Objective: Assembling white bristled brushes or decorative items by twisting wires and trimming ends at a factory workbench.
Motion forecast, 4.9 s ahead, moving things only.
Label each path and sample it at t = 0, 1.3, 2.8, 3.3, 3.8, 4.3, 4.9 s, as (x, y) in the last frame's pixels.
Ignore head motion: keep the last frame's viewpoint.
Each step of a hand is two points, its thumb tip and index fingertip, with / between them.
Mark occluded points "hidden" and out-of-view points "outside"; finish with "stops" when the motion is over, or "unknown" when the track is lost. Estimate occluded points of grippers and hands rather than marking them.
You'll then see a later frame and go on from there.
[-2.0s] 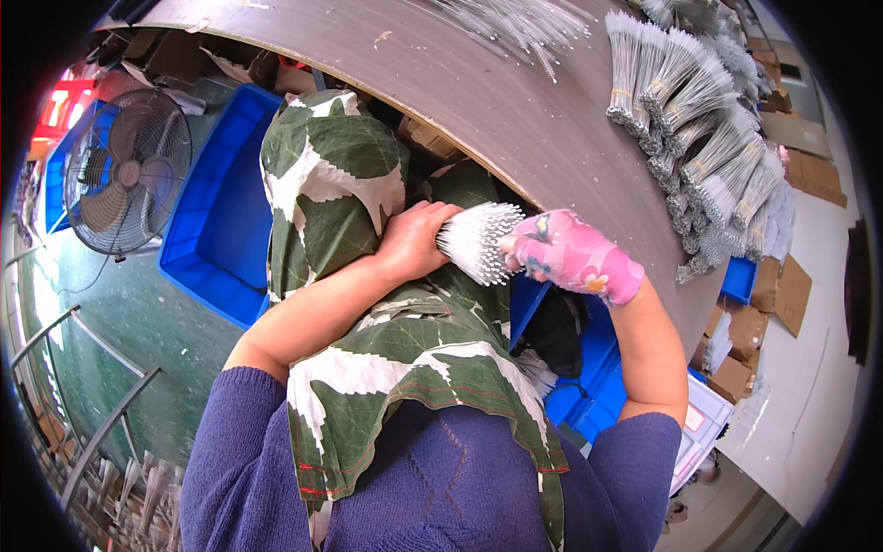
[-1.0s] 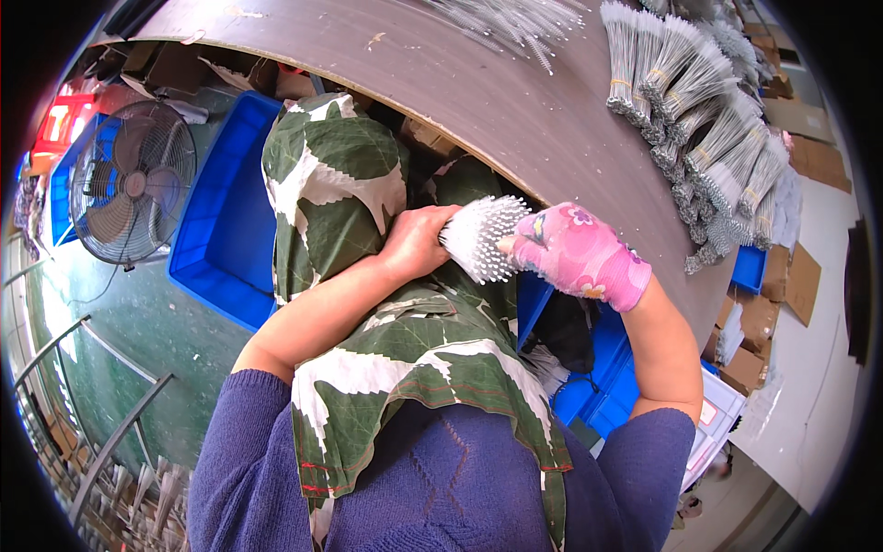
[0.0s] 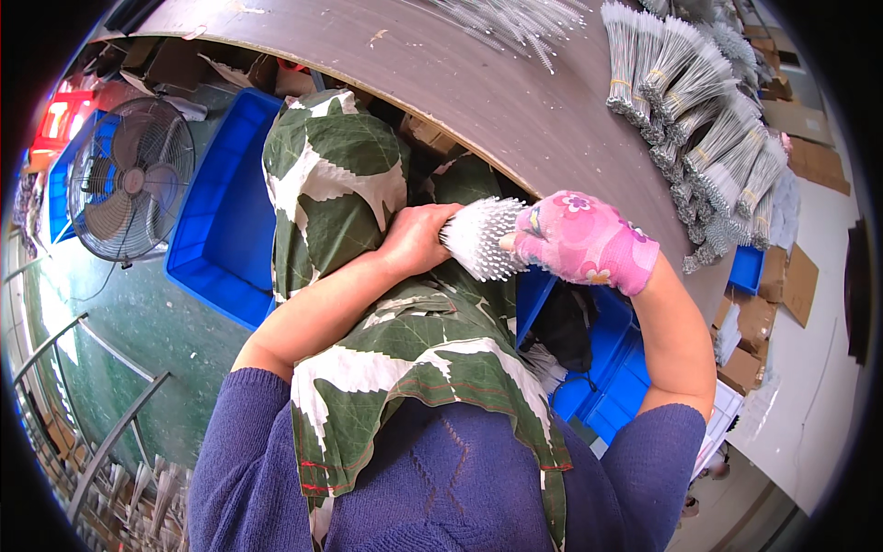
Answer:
right hand: (509, 243)/(535, 245) (502, 253)/(524, 255) (516, 253)/(531, 272) (506, 258)/(525, 264) (510, 255)/(527, 268) (511, 256)/(524, 280) (504, 260)/(523, 270)

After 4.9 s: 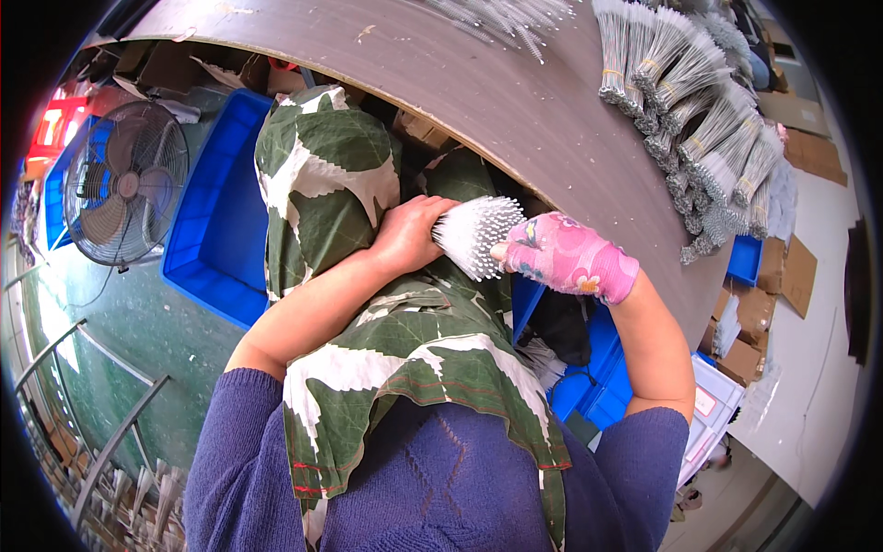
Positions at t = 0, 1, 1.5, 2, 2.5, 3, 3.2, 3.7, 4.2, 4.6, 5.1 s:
bundle of white-bristled wire brushes: (476, 236) (478, 232) (477, 233) (475, 234) (470, 213) (466, 213) (467, 207) (471, 205) (475, 204) (487, 206) (492, 192)
small blue-handled snips: hidden hidden hidden hidden (513, 241) (507, 249) (509, 246) (514, 239) (519, 231) (555, 233) (554, 223)
right hand: (499, 252)/(518, 263) (514, 245)/(526, 263) (509, 244)/(527, 261) (500, 256)/(517, 261) (516, 223)/(520, 251) (505, 242)/(516, 264) (506, 249)/(519, 266) (504, 247)/(527, 251) (509, 262)/(513, 247) (530, 238)/(534, 220) (530, 226)/(537, 201)

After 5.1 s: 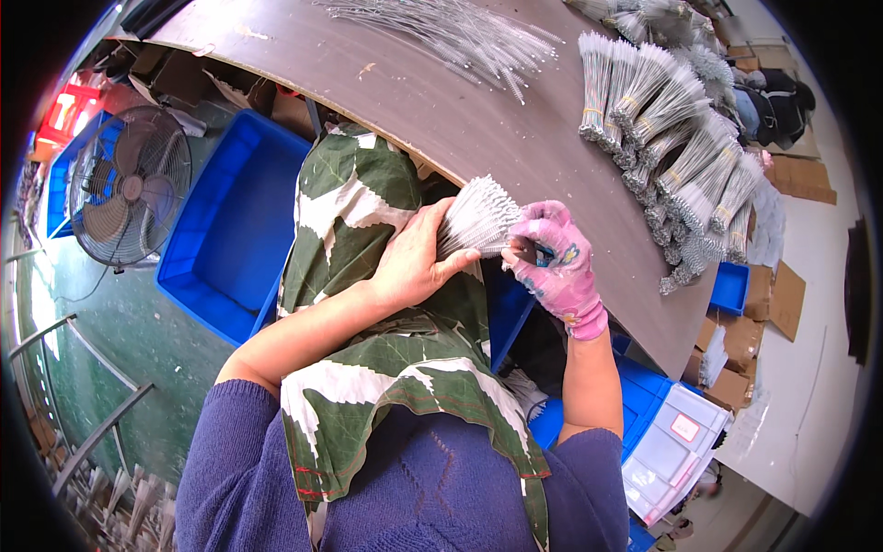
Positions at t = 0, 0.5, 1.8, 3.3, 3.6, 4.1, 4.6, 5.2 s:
small blue-handled snips: (531, 251) (520, 278) (511, 324) (518, 318) (567, 287) (529, 274) (576, 242) (500, 278)
left hand: (477, 258)/(451, 202) (476, 282)/(477, 267) (492, 321)/(489, 318) (492, 309)/(489, 320) (489, 306)/(496, 305) (483, 281)/(487, 272) (451, 280)/(417, 195) (468, 270)/(469, 225)
right hand: (510, 255)/(516, 231) (497, 281)/(506, 259) (519, 324)/(532, 330) (493, 346)/(513, 313) (601, 260)/(547, 282) (502, 286)/(503, 264) (557, 232)/(553, 225) (536, 231)/(491, 226)

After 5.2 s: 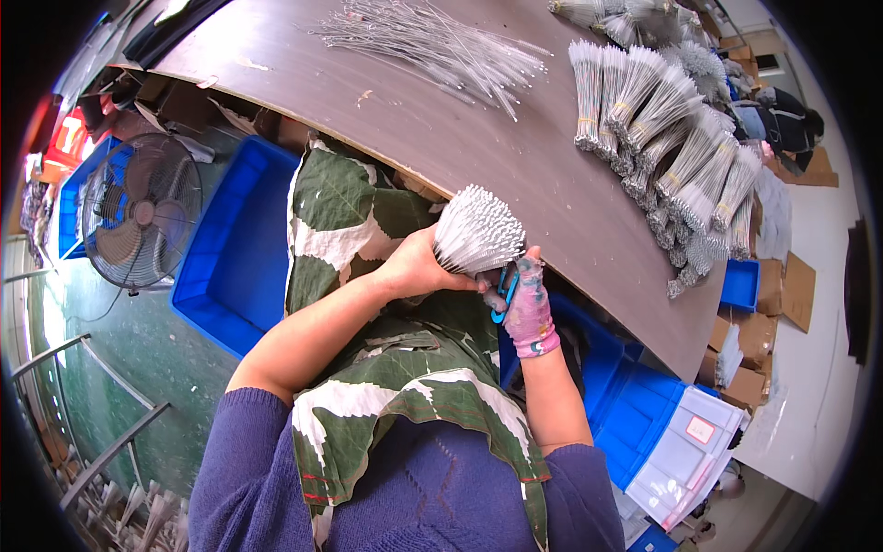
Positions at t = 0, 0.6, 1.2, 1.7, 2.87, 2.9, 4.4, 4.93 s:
bundle of white-bristled wire brushes: (477, 232) (466, 213) (455, 225) stops
small blue-handled snips: (505, 291) (501, 264) (501, 261) (500, 259) (495, 249) (496, 250) (491, 261) (483, 260)
left hand: (474, 285)/(472, 241) (466, 266)/(458, 201) (453, 230)/(453, 211) (451, 230)/(448, 209) stops
right hand: (537, 244)/(493, 241) (495, 210)/(488, 194) (494, 222)/(495, 187) (508, 244)/(497, 270) (493, 244)/(503, 272) (494, 246)/(504, 274) (495, 252)/(499, 281) (486, 250)/(487, 278)

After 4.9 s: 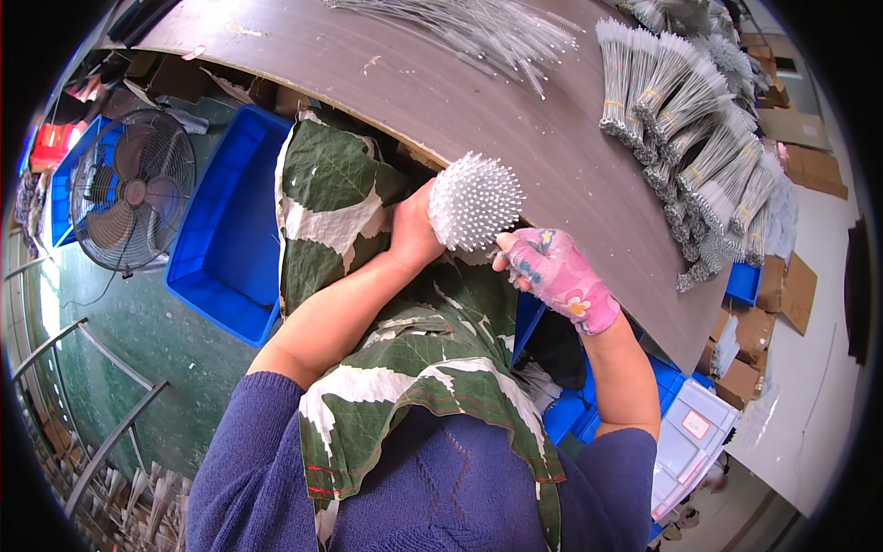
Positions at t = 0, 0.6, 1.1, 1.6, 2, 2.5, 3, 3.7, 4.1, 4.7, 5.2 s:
bundle of white-bristled wire brushes: (475, 203) (474, 202) (476, 202) (474, 200) (475, 199) (476, 201) (474, 203) (478, 207) (494, 206) (481, 214) (480, 214)
small blue-handled snips: (499, 248) (503, 258) (501, 257) hidden hidden hidden hidden hidden hidden hidden (526, 253)
left hand: (461, 211)/(455, 190) (460, 211)/(454, 190) (461, 210)/(455, 188) (465, 209)/(455, 189) (466, 210)/(455, 188) (465, 212)/(453, 189) (466, 209)/(457, 189) (465, 213)/(457, 190) (484, 241)/(489, 203) (473, 222)/(471, 201) (467, 219)/(465, 202)
right hand: (504, 239)/(502, 268) (507, 244)/(500, 275) (507, 252)/(505, 282) (498, 225)/(524, 226) (496, 221)/(526, 221) (494, 218)/(524, 214) (496, 204)/(524, 215) (499, 203)/(522, 208) (532, 261)/(537, 188) (478, 262)/(522, 201) (541, 241)/(525, 263)

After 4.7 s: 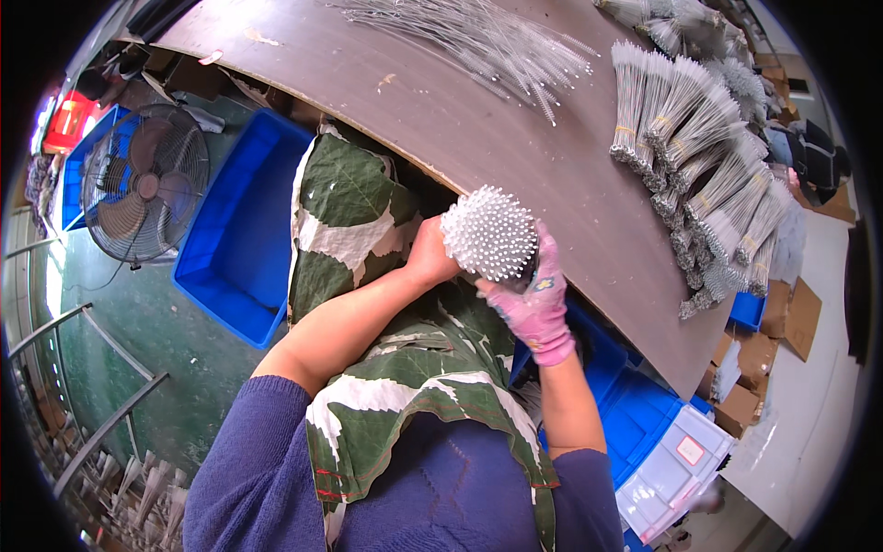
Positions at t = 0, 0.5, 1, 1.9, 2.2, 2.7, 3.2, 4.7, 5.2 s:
small blue-handled snips: hidden (530, 278) hidden hidden (525, 274) (520, 282) (521, 290) (512, 288) (511, 287)
right hand: (483, 284)/(530, 225) (545, 268)/(529, 287) (525, 255)/(543, 263) (532, 259)/(549, 267) (531, 268)/(526, 299) (530, 274)/(517, 301) (526, 277)/(519, 301) (516, 275)/(505, 298) (520, 275)/(505, 299)

